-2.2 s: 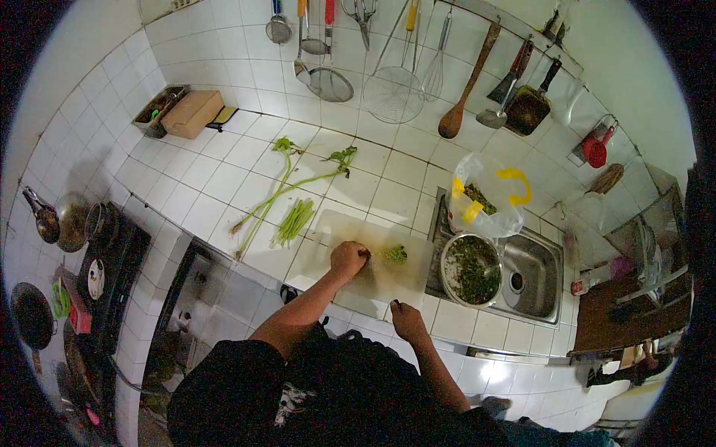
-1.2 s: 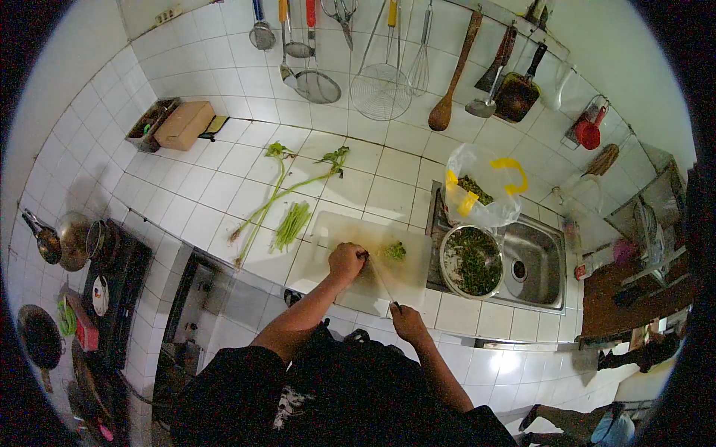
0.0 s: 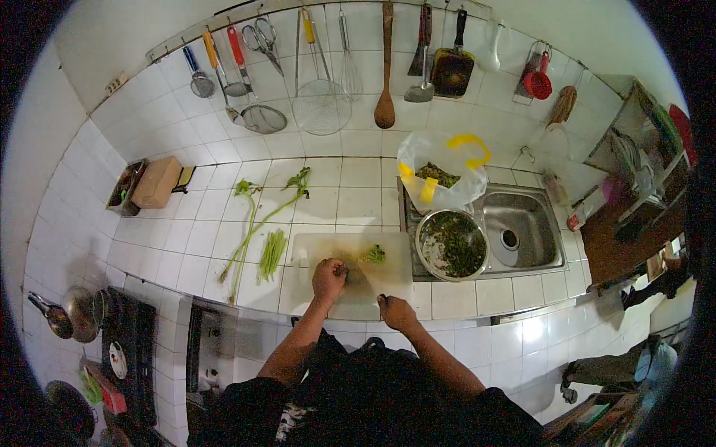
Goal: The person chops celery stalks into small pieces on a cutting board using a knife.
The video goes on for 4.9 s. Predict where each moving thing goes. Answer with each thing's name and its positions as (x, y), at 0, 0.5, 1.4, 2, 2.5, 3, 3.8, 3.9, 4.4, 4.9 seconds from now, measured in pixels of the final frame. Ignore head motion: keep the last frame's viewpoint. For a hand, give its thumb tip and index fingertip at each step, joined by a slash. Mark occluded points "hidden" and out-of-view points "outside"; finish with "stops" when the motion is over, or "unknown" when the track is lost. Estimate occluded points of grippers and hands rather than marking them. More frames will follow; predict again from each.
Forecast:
short celery stalk bunch: hidden hidden hidden hidden (320, 247) (344, 258) stops
left hand: (345, 271)/(340, 265) (345, 271)/(339, 267) (285, 254)/(280, 250) (275, 247)/(273, 245) (321, 247)/(319, 242) (344, 263)/(347, 254) stops
right hand: (379, 297)/(387, 308) (383, 298)/(391, 306) (383, 307)/(395, 311) (368, 306)/(378, 313) (372, 296)/(381, 303) (375, 302)/(382, 315) (375, 300)/(380, 314) (376, 302)/(381, 314) (367, 303)/(372, 314) (372, 299)/(378, 311)

